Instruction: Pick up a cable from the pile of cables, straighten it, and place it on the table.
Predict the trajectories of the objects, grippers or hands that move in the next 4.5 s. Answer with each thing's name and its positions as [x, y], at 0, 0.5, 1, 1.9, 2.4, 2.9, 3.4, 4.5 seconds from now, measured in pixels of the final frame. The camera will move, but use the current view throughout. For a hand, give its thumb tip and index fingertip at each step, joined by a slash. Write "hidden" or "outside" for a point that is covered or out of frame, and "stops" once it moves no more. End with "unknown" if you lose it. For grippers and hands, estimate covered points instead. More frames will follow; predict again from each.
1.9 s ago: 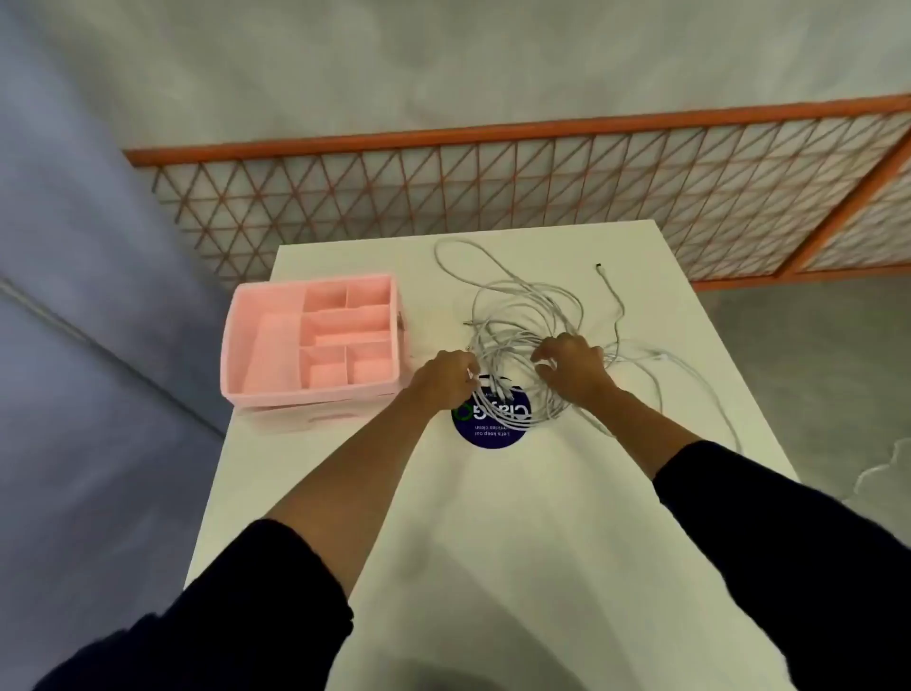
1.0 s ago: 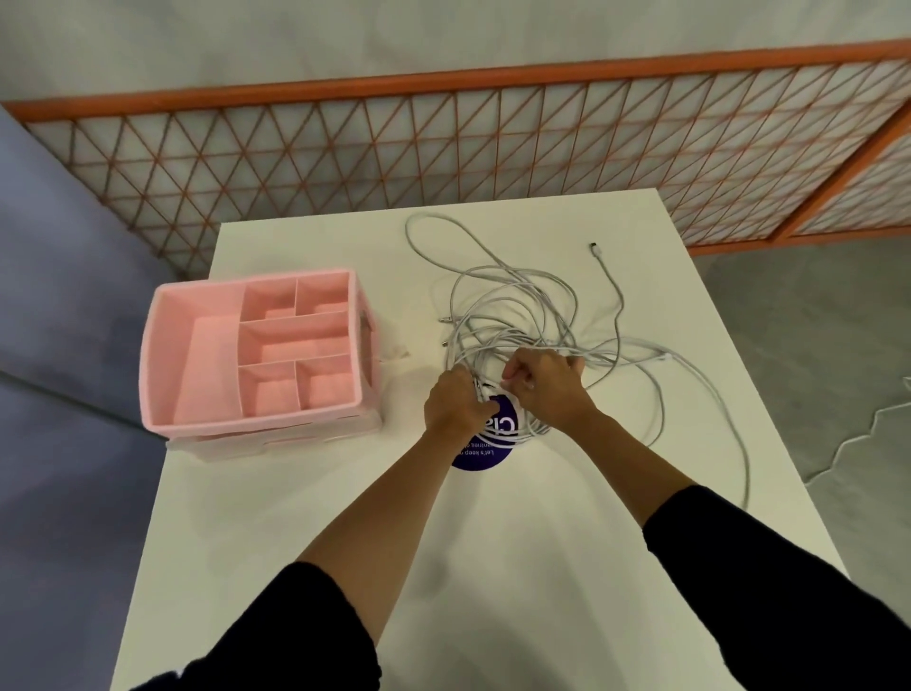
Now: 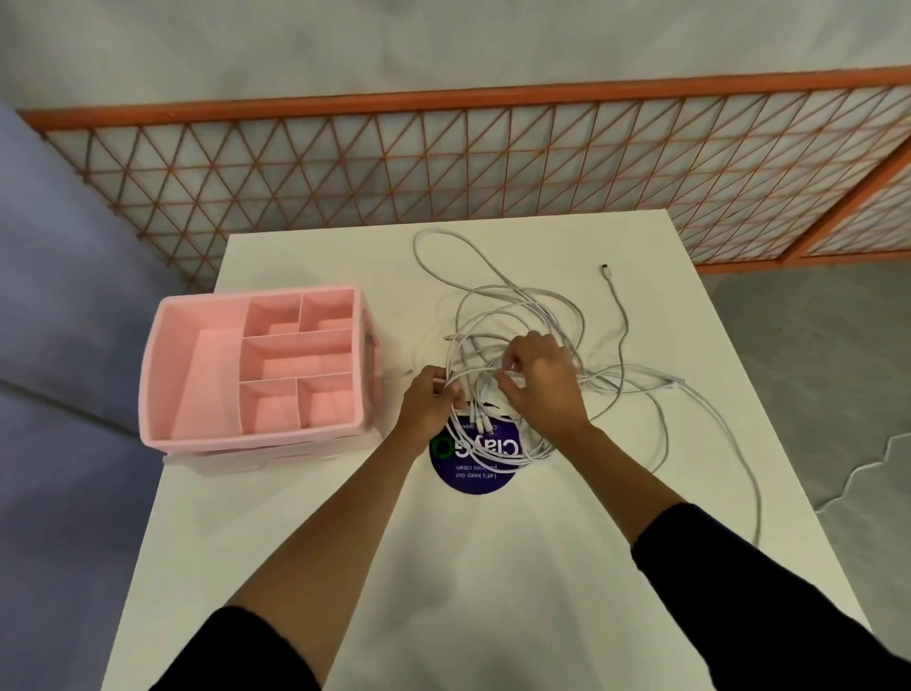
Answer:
light gray charging cable: hidden hidden [461, 360] [431, 420] [403, 394] [409, 350] [433, 292] [358, 310]
tangled pile of gray cables: [527, 363] [525, 366] [529, 387] [535, 414] [497, 459] stops
left hand: [454, 381]/[453, 382] [447, 387]/[446, 390] [452, 376]/[460, 387] [413, 378]/[438, 421] [304, 379]/[345, 414] [350, 372]/[355, 411] [313, 370]/[330, 401] [238, 312]/[263, 347]
right hand: [497, 373]/[507, 367] [489, 422]/[473, 416] [450, 320]/[451, 321] [457, 454]/[441, 429] [401, 398]/[397, 391] [417, 421]/[426, 387] [435, 341]/[418, 332] [429, 385]/[410, 378]

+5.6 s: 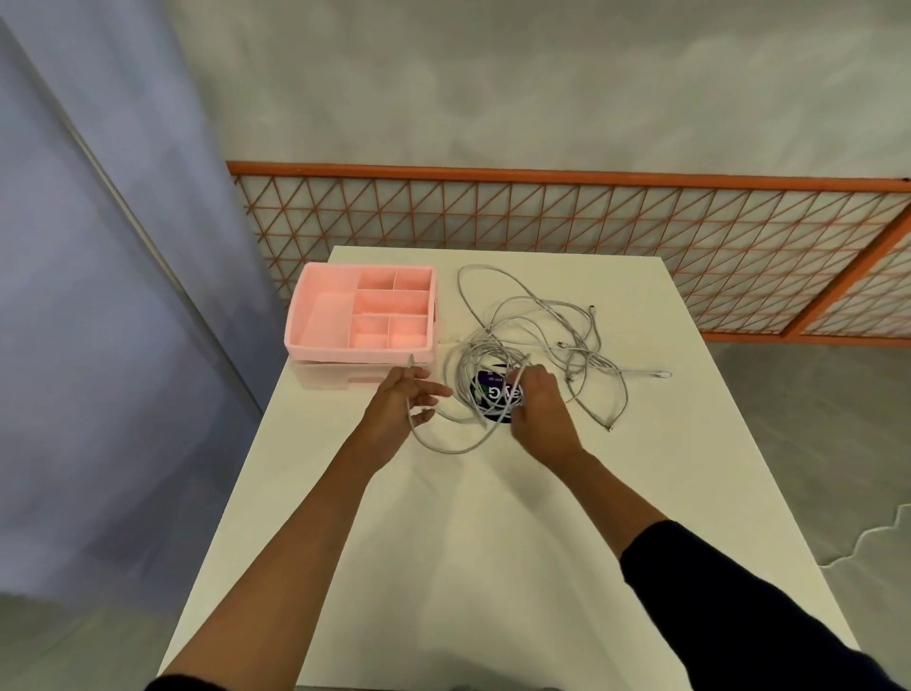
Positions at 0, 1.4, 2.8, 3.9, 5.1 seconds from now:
light gray charging cable: [470, 447] [493, 498] [491, 425] [505, 469] [498, 524]
left hand: [415, 375]/[428, 377] [413, 392]/[434, 404] [340, 417]/[353, 421] [327, 473]/[352, 479] [398, 533]/[409, 512]
right hand: [527, 417]/[514, 387] [409, 366]/[403, 371] [444, 410]/[452, 433] [510, 465]/[528, 490] [512, 517]/[523, 538]

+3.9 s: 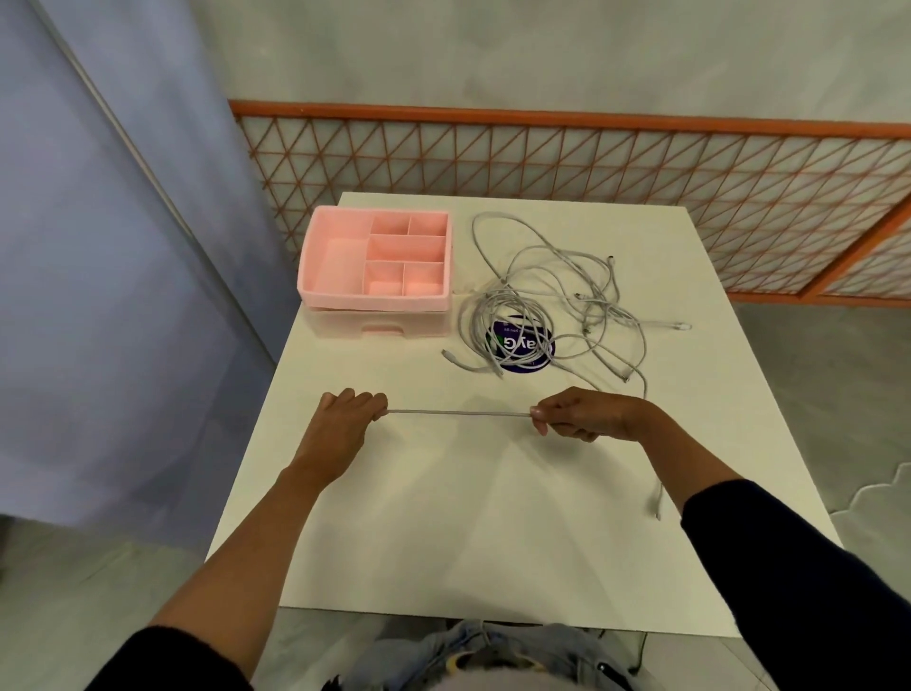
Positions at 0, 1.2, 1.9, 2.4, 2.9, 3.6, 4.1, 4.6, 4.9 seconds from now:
light gray charging cable: [524, 415] [514, 468] [528, 472] [539, 465] [534, 470] [518, 470] [530, 478] [543, 483] [559, 484]
left hand: [346, 417]/[371, 422] [416, 475]/[426, 456] [492, 476]/[505, 481] [437, 460]/[461, 467] [437, 464]/[454, 469] [524, 468]/[550, 473] [556, 474]/[559, 487] [569, 478]/[572, 496] [566, 479]/[574, 496]
right hand: [529, 411]/[547, 435] [528, 462]/[539, 482] [535, 464]/[544, 486] [606, 466]/[615, 487] [673, 478]/[684, 501] [692, 474]/[696, 494] [753, 463]/[762, 475] [802, 442]/[806, 436] outside

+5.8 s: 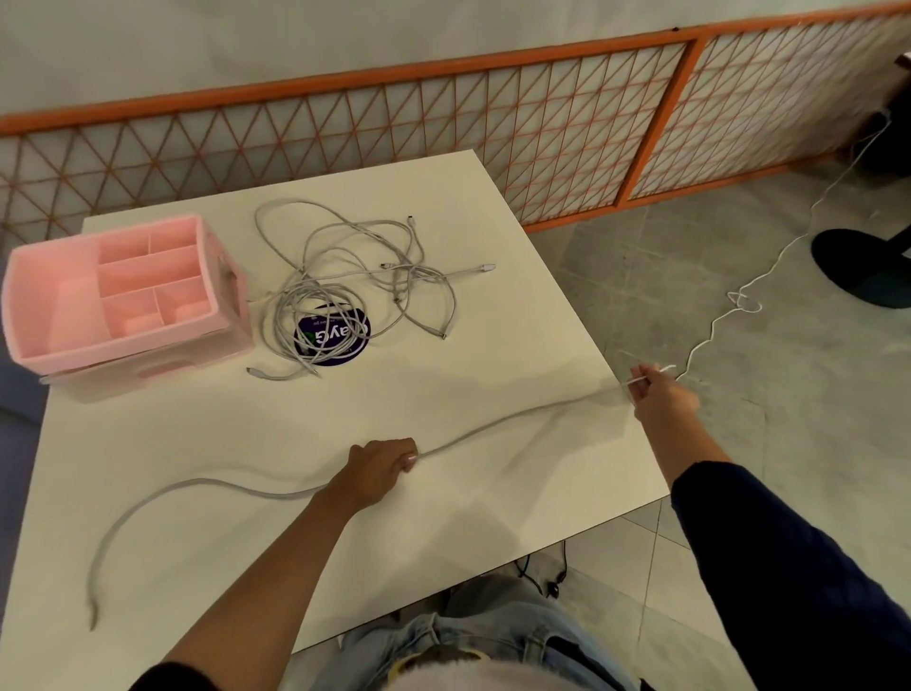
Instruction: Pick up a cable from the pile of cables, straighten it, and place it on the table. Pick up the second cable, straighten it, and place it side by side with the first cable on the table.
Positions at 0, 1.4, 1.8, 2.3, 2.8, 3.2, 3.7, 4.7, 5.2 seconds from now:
light gray charging cable: [377, 469] [369, 464] [366, 470] [365, 469] [368, 470] [362, 480] [353, 488] stops
left hand: [406, 452]/[405, 470] [146, 522]/[161, 524] [147, 513]/[155, 504] [80, 532]/[37, 543] [82, 563]/[73, 558] [57, 556]/[45, 579] [59, 566]/outside [150, 500]/[135, 498] [266, 390]/[275, 365]
right hand: [646, 372]/[647, 369] [362, 479]/[353, 450] [227, 525]/[233, 527] [236, 521]/[230, 538] [239, 531]/[244, 535] [247, 533]/[242, 526] [254, 537]/[246, 530] [254, 498]/[261, 488] [315, 380]/[321, 369]

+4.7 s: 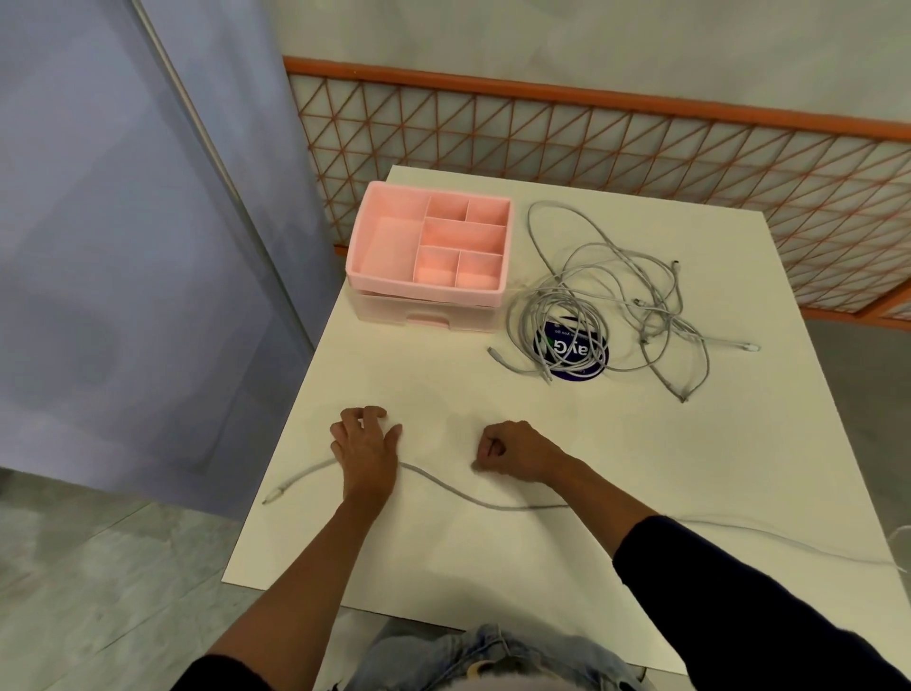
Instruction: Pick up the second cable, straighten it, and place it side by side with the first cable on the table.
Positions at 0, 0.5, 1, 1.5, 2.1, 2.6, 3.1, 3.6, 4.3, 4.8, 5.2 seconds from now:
light gray charging cable: hidden [540, 368] [540, 328] [558, 281] [578, 213] [555, 272] [536, 271] [621, 118] [552, 310] [588, 146] [457, 123]
tangled pile of gray cables: [601, 311] [601, 311] [601, 311] [601, 311] [601, 311] [601, 311] [601, 311] [601, 311] [601, 311] [582, 341] [626, 349]
left hand: [392, 424]/[379, 415] [510, 375]/[524, 356] [520, 322]/[540, 305] [553, 249]/[568, 258] [369, 218]/[406, 231] [502, 245]/[525, 244] [465, 157]/[486, 165] [449, 268]/[466, 276] [537, 240]/[554, 270] [488, 170]/[509, 200] [336, 58]/[368, 82]
right hand: [475, 468]/[484, 463] [549, 385]/[556, 376] [542, 343]/[541, 337] [552, 305]/[542, 292] [622, 245]/[616, 248] [539, 268]/[538, 256] [561, 337]/[558, 347] [647, 132]/[636, 114] [606, 259]/[552, 283] [591, 323]/[575, 304] [712, 340]/[682, 322]

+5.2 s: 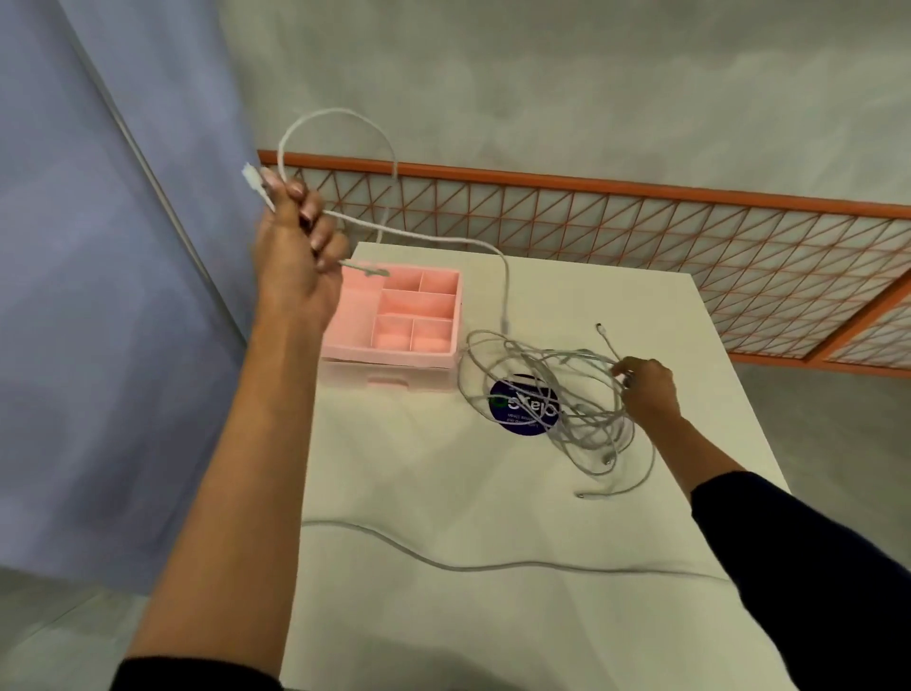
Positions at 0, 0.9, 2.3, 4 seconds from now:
light gray charging cable: [505, 566] [505, 566] [505, 566] [513, 542]
light gray charging cable: [384, 221] [478, 374] [468, 487] [470, 521]
left hand: [280, 175]/[304, 194] [361, 326]/[390, 342] [255, 474]/[279, 470] [252, 508]/[254, 512]
right hand: [641, 391]/[614, 376] [502, 385]/[489, 397] [428, 488]/[450, 510] [443, 531]/[445, 544]

